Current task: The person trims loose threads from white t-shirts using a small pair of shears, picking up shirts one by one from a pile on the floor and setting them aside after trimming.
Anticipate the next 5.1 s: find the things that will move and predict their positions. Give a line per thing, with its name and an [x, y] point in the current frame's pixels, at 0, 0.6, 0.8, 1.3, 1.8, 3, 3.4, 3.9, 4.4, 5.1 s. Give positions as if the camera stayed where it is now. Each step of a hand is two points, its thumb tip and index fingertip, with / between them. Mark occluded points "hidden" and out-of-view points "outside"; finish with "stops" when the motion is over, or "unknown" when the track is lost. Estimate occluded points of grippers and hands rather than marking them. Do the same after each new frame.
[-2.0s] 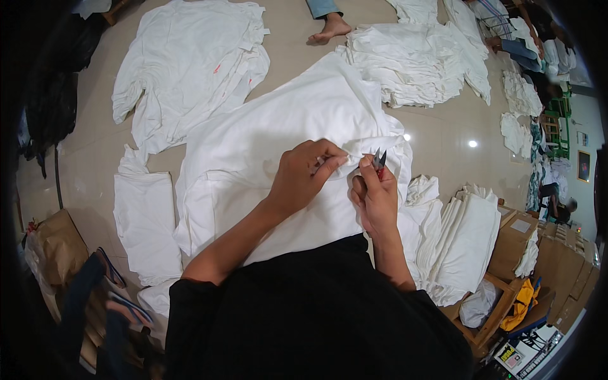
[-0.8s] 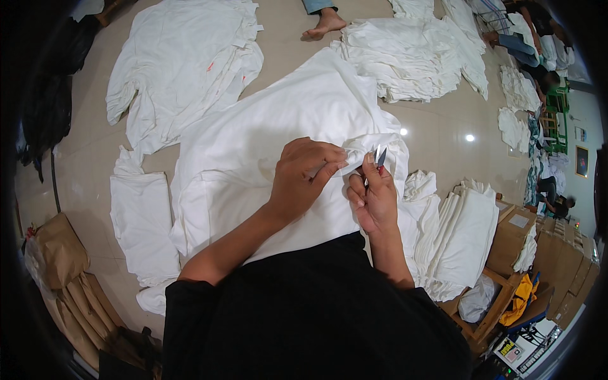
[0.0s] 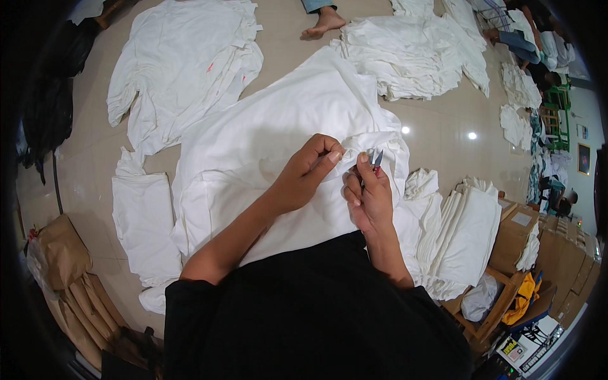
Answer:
small red thread shears: [374, 163] [355, 192] [342, 183] [343, 184] [342, 183] [374, 141] [368, 141] [333, 168] hidden hidden
white t-shirt: [277, 192] [278, 192] [278, 192] [278, 193] [277, 195] [274, 201] [274, 201] [274, 201] [278, 202] [280, 206]
left hand: [335, 157]/[338, 159] [329, 152]/[341, 156] [329, 153]/[344, 159] [330, 157]/[344, 160] [330, 158]/[343, 159] [202, 255]/[202, 258] [200, 258]/[201, 264] [201, 178]/[192, 157] [257, 178]/[251, 161] [266, 187]/[247, 191]
right hand: [364, 154]/[362, 168] [364, 180]/[337, 189] [351, 175]/[329, 188] [351, 171]/[335, 185] [349, 172]/[336, 186] [383, 132]/[363, 142] [379, 134]/[358, 144] [305, 171]/[304, 148] [298, 196]/[292, 184] [292, 214]/[275, 202]

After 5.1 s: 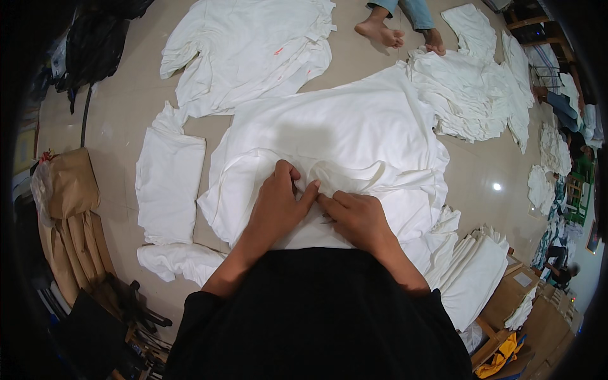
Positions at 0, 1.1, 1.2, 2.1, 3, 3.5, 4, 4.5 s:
small red thread shears: hidden [345, 180] [346, 180] [332, 206] [327, 201] [327, 202] [373, 183] [433, 158]
left hand: [315, 183]/[295, 181] [309, 181]/[305, 163] [311, 181]/[306, 165] [305, 180]/[304, 177] [307, 184]/[305, 182] [307, 187]/[306, 185] [237, 176]/[241, 177] [214, 230]/[214, 229]
right hand: [332, 215]/[320, 199] [327, 176]/[322, 171] [328, 177]/[323, 172] [336, 185]/[320, 211] [330, 181]/[320, 205] [325, 186]/[321, 207] [382, 164]/[362, 180] [446, 145]/[427, 152]

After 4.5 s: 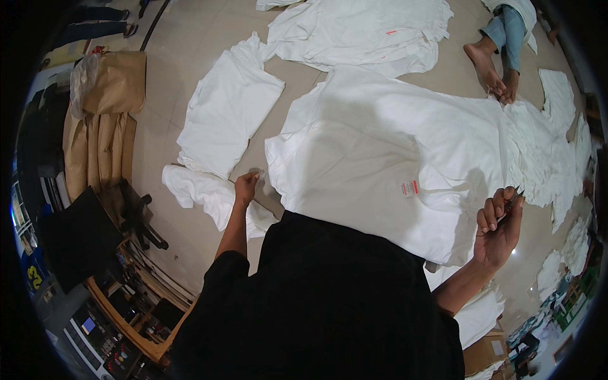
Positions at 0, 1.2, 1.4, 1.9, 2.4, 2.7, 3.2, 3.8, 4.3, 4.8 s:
small red thread shears: [509, 204] [533, 216] [530, 222] [521, 237] [511, 252] [504, 261] [488, 203] [458, 141] [458, 141] [435, 141]
white t-shirt: [366, 180] [405, 171] [409, 157] [405, 165] [397, 185] [402, 186] [395, 171] [393, 173] [391, 171] [388, 171]
left hand: [257, 174]/[257, 173] [281, 72]/[281, 72] [297, 82]/[286, 73] [276, 120]/[284, 126] [259, 168]/[257, 176] [308, 133]/[304, 115] [425, 128]/[424, 125] [430, 144]/[430, 137] [427, 125]/[426, 122] [425, 116]/[422, 120]
right hand: [523, 198]/[508, 197] [527, 200]/[537, 195] [522, 188]/[529, 186] [490, 237]/[491, 238] [468, 283]/[473, 287] [497, 248]/[503, 244] [453, 140]/[455, 137] [454, 140]/[455, 139] [453, 138]/[454, 139] [438, 131]/[429, 135]

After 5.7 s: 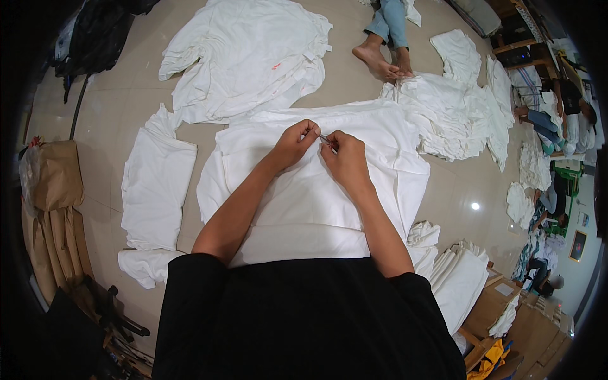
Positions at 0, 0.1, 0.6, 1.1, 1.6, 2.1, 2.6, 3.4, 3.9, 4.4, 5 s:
small red thread shears: [329, 142] [329, 143] [330, 142] [386, 131] [381, 127] [378, 130] [375, 128] [371, 130] [395, 135] [433, 192] [421, 158]
white t-shirt: [247, 56] [247, 56] [247, 56] [247, 56] [247, 56] [247, 56] [247, 56] [247, 56] [247, 56] [247, 56] [234, 21]
left hand: [319, 131]/[317, 135] [319, 133]/[317, 136] [273, 111]/[281, 117] [194, 227]/[194, 230] [208, 242]/[205, 241] [209, 231]/[203, 227] [184, 216]/[182, 217] [207, 227]/[202, 223] [192, 203]/[192, 205] [247, 93]/[246, 84] [225, 22]/[226, 19]
right hand: [324, 146]/[329, 142] [325, 146]/[330, 142] [328, 145]/[333, 141] [377, 133]/[382, 127] [370, 129]/[376, 122] [368, 134]/[375, 125] [364, 133]/[371, 123] [362, 134]/[368, 123] [393, 134]/[390, 130] [424, 180]/[423, 202] [402, 143]/[411, 149]

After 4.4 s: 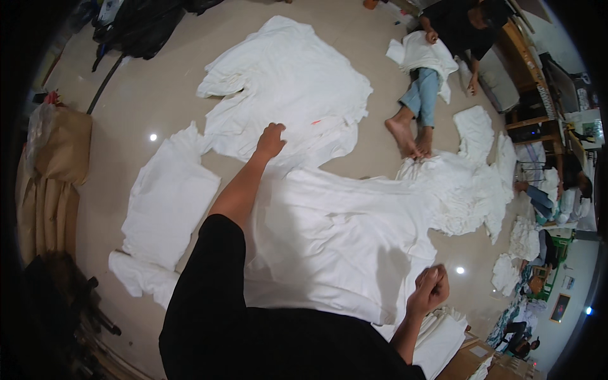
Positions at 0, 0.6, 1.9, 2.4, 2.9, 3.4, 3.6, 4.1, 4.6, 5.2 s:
small red thread shears: [438, 278] [434, 248] [582, 158] [531, 175] [471, 191] [417, 202] [424, 213] [428, 272] [410, 295] [410, 295]
white t-shirt: [285, 90] [294, 68] [392, 45] [482, 60] [535, 217] [331, 244] [341, 247] [369, 253] stops
left hand: [281, 139]/[281, 130] [288, 69]/[290, 66] unknown
right hand: [433, 268]/[428, 285] [421, 234]/[428, 240] [578, 136]/[574, 127] unknown

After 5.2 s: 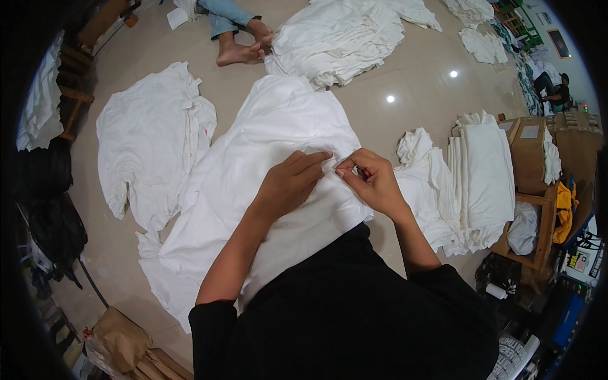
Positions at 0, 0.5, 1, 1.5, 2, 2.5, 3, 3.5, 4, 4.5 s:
small red thread shears: [359, 172] [355, 175] [337, 192] [332, 192] [328, 187] [327, 187] [327, 187] [327, 187] [332, 193] [333, 191]
left hand: [319, 177]/[319, 173] [324, 177]/[324, 169] [313, 173]/[314, 171] [308, 168]/[310, 172] [309, 170]/[312, 174] [310, 171]/[312, 175] [310, 172]/[313, 177] [309, 171]/[312, 176] [303, 166]/[307, 172] [317, 175]/[315, 173]
right hand: [341, 173]/[341, 170] [334, 176]/[334, 176] [340, 175]/[322, 194] [333, 177]/[318, 196] [331, 174]/[319, 191] [328, 176]/[322, 192] [329, 176]/[323, 192] [328, 176]/[323, 192] [333, 180]/[321, 198] [335, 178]/[323, 196]

